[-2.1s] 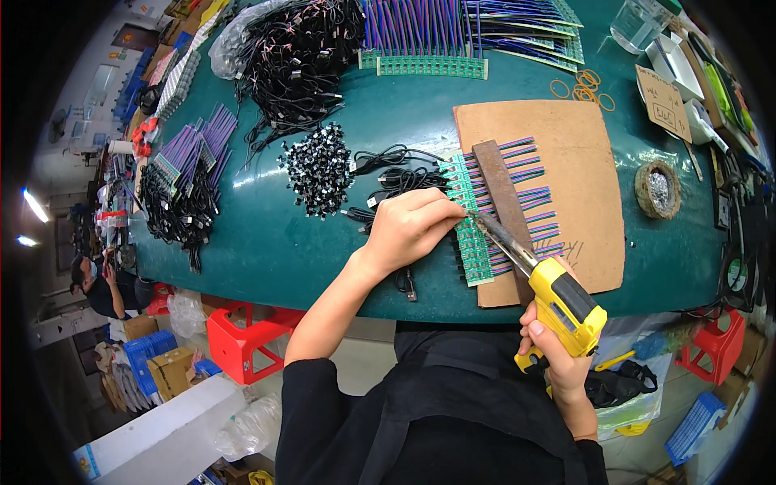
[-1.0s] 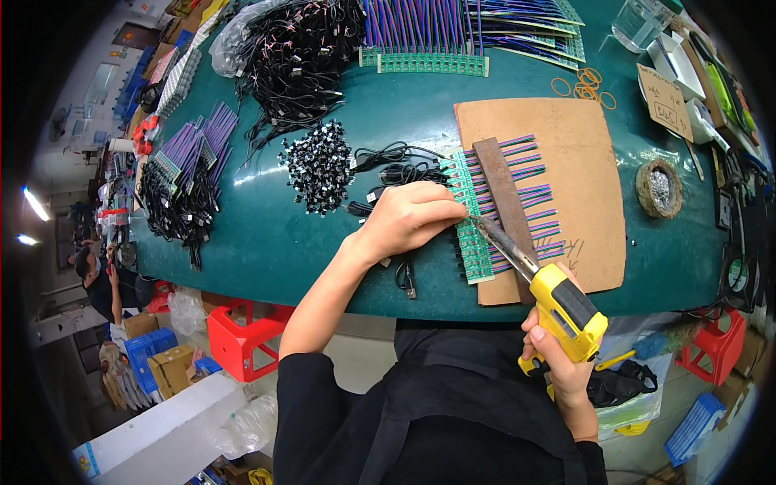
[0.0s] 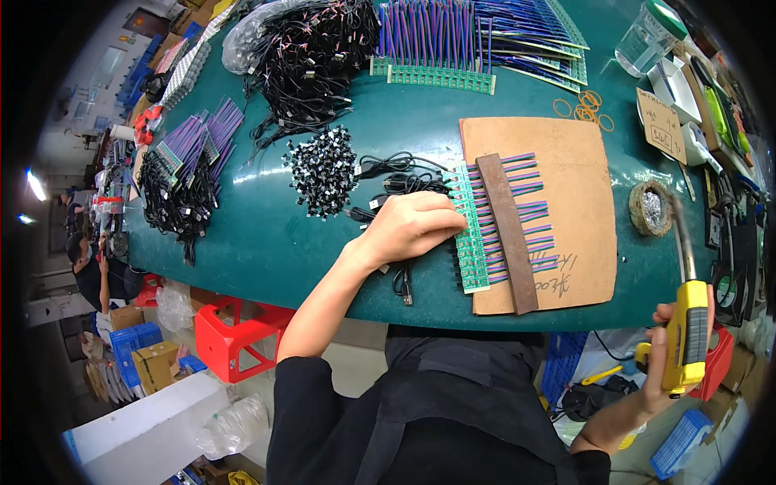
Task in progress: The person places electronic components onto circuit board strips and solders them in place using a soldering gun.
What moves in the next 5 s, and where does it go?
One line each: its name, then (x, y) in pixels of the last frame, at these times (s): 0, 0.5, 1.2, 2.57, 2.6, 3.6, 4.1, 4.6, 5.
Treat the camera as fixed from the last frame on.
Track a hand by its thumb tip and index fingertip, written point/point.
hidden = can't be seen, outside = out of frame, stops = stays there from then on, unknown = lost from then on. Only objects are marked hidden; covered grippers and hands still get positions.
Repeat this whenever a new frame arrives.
yellow soldering gun: (689, 321) (609, 301) (598, 276) (576, 288) (576, 288) (565, 329) (561, 322) (570, 322) (562, 317)
bundled black USB cable: hidden hidden (396, 239) hidden hidden (447, 249) (447, 246) stops
left hand: (455, 231)/(461, 224) (432, 225)/(433, 217) (446, 214)/(444, 202) (531, 314)/(523, 309) (531, 317)/(523, 311) (461, 243)/(456, 239) (461, 239)/(453, 237) stops
right hand: (666, 330)/(703, 290) (581, 333)/(595, 293) (557, 299)/(576, 264) (540, 312)/(550, 296) (542, 312)/(552, 296) (538, 354)/(559, 297) (533, 348)/(553, 292) (543, 346)/(559, 294) (533, 341)/(553, 288)

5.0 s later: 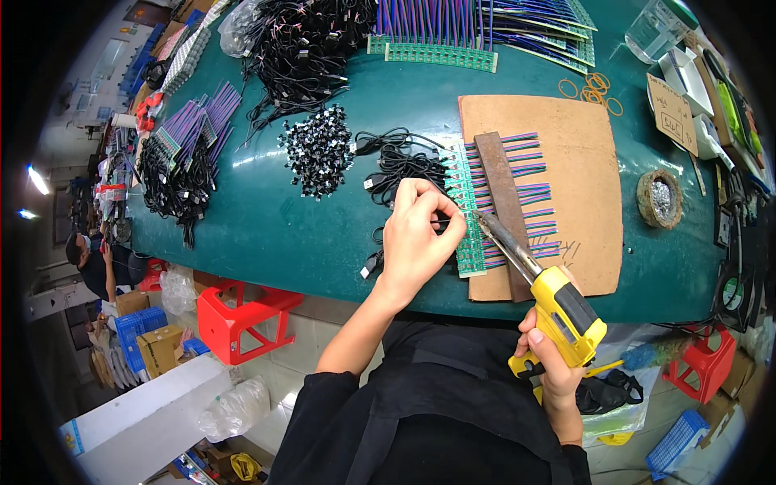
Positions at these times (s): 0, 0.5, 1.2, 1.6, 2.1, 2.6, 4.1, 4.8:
yellow soldering gun: (563, 308) (568, 307) (575, 313) (587, 306) (595, 304) (599, 307) (572, 324) (561, 322)
bundled black USB cable: (439, 224) (442, 221) (440, 218) (440, 217) (393, 254) (393, 254) hidden hidden
bundled black USB cable: hidden hidden hidden hidden (335, 83) (305, 78) (435, 282) (434, 292)
left hand: (457, 216)/(447, 216) (458, 214)/(448, 216) (457, 215)/(449, 215) (462, 216)/(451, 215) (344, 93)/(340, 82) (271, 66)/(270, 62) (458, 226)/(454, 221) (458, 228)/(452, 225)
right hand: (531, 332)/(555, 277) (534, 331)/(556, 275) (538, 337)/(565, 279) (553, 330)/(561, 287) (565, 329)/(578, 283) (566, 329)/(575, 292) (542, 348)/(568, 287) (531, 348)/(552, 288)

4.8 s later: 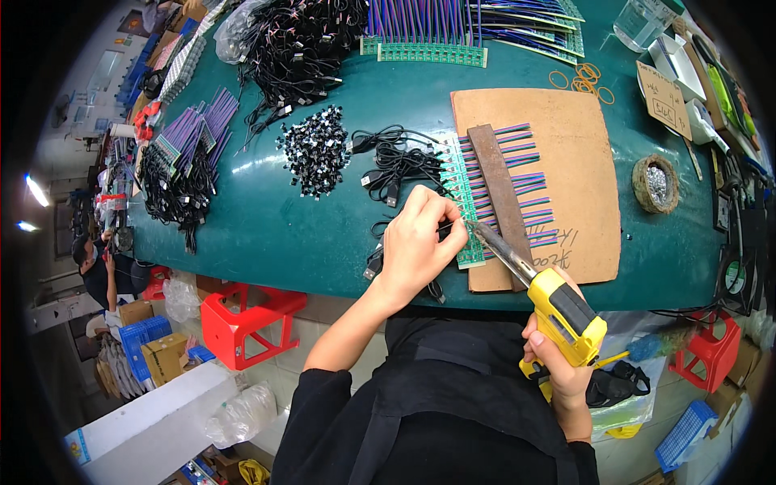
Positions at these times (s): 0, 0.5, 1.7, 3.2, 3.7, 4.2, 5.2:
yellow soldering gun: (561, 309) (565, 310) (579, 304) (599, 281) (567, 294) (573, 299) (578, 315)
bundled black USB cable: (434, 285) (432, 284) (416, 278) (398, 244) (398, 244) hidden hidden
bundled black USB cable: hidden hidden hidden (229, 144) (458, 290) (440, 257) (443, 240)
left hand: (455, 221)/(449, 218) (457, 220)/(451, 218) (454, 217)/(446, 215) (198, 131)/(195, 130) (492, 295)/(499, 285) (465, 245)/(462, 242) (459, 231)/(454, 227)
right hand: (533, 337)/(551, 276) (535, 334)/(557, 274) (545, 330)/(566, 272) (569, 306)/(576, 272) (521, 313)/(575, 249) (535, 316)/(574, 257) (547, 338)/(566, 280)

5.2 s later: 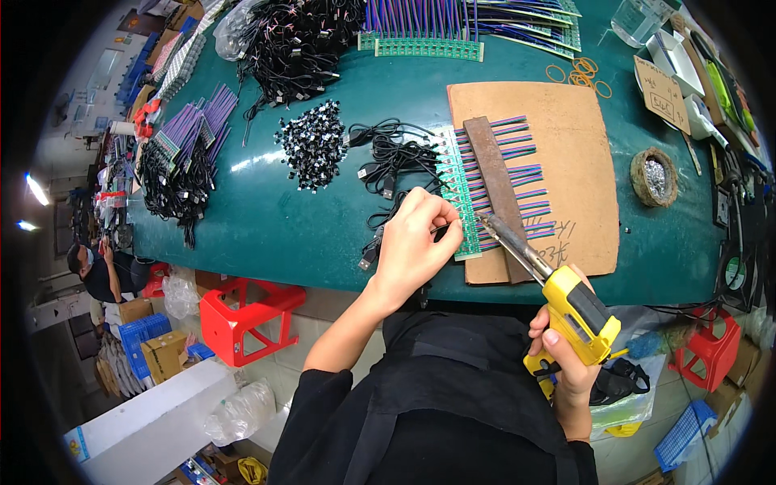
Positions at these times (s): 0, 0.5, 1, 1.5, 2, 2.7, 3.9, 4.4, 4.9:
yellow soldering gun: (576, 308) (586, 293) (580, 298) (579, 304) (565, 306) (579, 304) (593, 286) (582, 292) (545, 286)
bundled black USB cable: (440, 233) (440, 231) (440, 230) (439, 228) (437, 231) (438, 234) (399, 234) stops
bundled black USB cable: hidden hidden hidden hidden hidden hidden (242, 150) (341, 201) (458, 299)
left hand: (456, 224)/(451, 219) (471, 221)/(464, 217) (462, 224)/(463, 212) (458, 211)/(457, 207) (445, 224)/(454, 216) (446, 226)/(455, 218) (245, 141)/(242, 145) (353, 185)/(357, 177) (494, 303)/(493, 295)
right hand: (545, 331)/(564, 272) (559, 316)/(581, 258) (551, 320)/(573, 262) (549, 328)/(569, 265) (537, 328)/(556, 271) (549, 328)/(567, 270) (566, 309)/(575, 264) (549, 312)/(560, 267) (507, 305)/(544, 244)

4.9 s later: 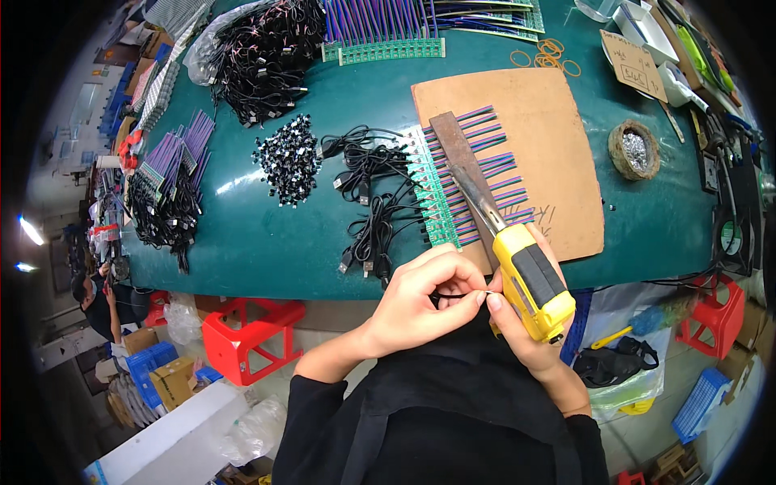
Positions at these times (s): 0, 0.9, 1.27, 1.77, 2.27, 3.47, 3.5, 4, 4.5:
yellow soldering gun: (529, 274) (532, 286) (571, 294) (558, 304) (554, 305) (557, 300) (557, 300) (569, 300) (570, 290)
bundled black USB cable: (441, 297) (391, 303) (415, 234) (421, 238) (420, 237) (425, 235) stops
left hand: (478, 297)/(476, 289) (419, 285)/(415, 280) (432, 229)/(428, 223) (433, 232)/(429, 226) (431, 232)/(426, 226) (432, 225)/(422, 225) stops
right hand: (492, 298)/(523, 232) (494, 303)/(531, 237) (538, 319)/(561, 251) (532, 332)/(544, 270) (531, 333)/(541, 272) (530, 329)/(544, 264) (530, 329)/(543, 265) (538, 328)/(556, 260) (543, 318)/(556, 253)

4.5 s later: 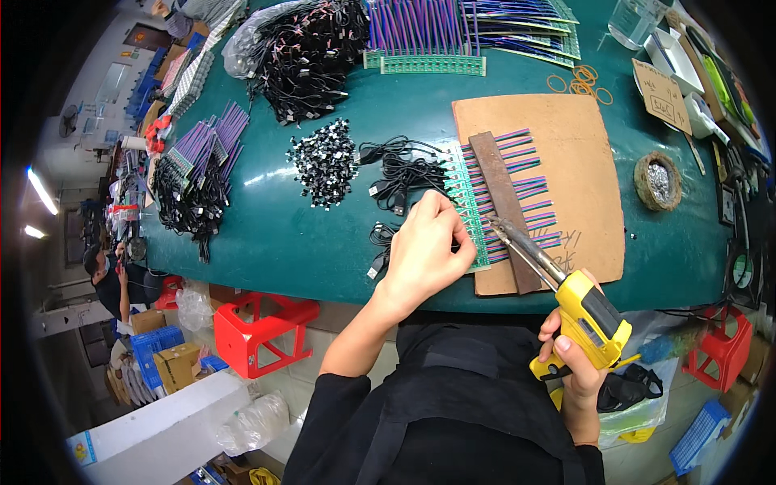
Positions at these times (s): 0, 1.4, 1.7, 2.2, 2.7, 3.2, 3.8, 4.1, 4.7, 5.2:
yellow soldering gun: (588, 313) (604, 293) (607, 285) (605, 284) (584, 288) (568, 296) (563, 304) (563, 299) (602, 323) (582, 334)
bundled black USB cable: (455, 246) (408, 252) (408, 252) (408, 252) (408, 252) (408, 252) (408, 252) (408, 252) hidden hidden
bundled black USB cable: hidden (282, 113) (359, 161) (478, 311) (496, 307) (506, 300) (500, 304) (489, 302) (449, 256) (450, 264)
left hand: (463, 239)/(454, 238) (269, 107)/(273, 108) (356, 184)/(352, 133) (465, 327)/(496, 295) (505, 330)/(524, 284) (526, 305)/(524, 302) (522, 315)/(516, 310) (516, 307)/(516, 302) (469, 250)/(463, 246) (468, 257)/(464, 254)
right hand: (561, 338)/(578, 276) (575, 318)/(583, 274) (578, 306)/(592, 263) (558, 293)/(607, 236) (547, 301)/(596, 250) (531, 304)/(581, 257) (530, 312)/(581, 269) (534, 300)/(558, 274) (573, 346)/(596, 283) (556, 359)/(572, 300)

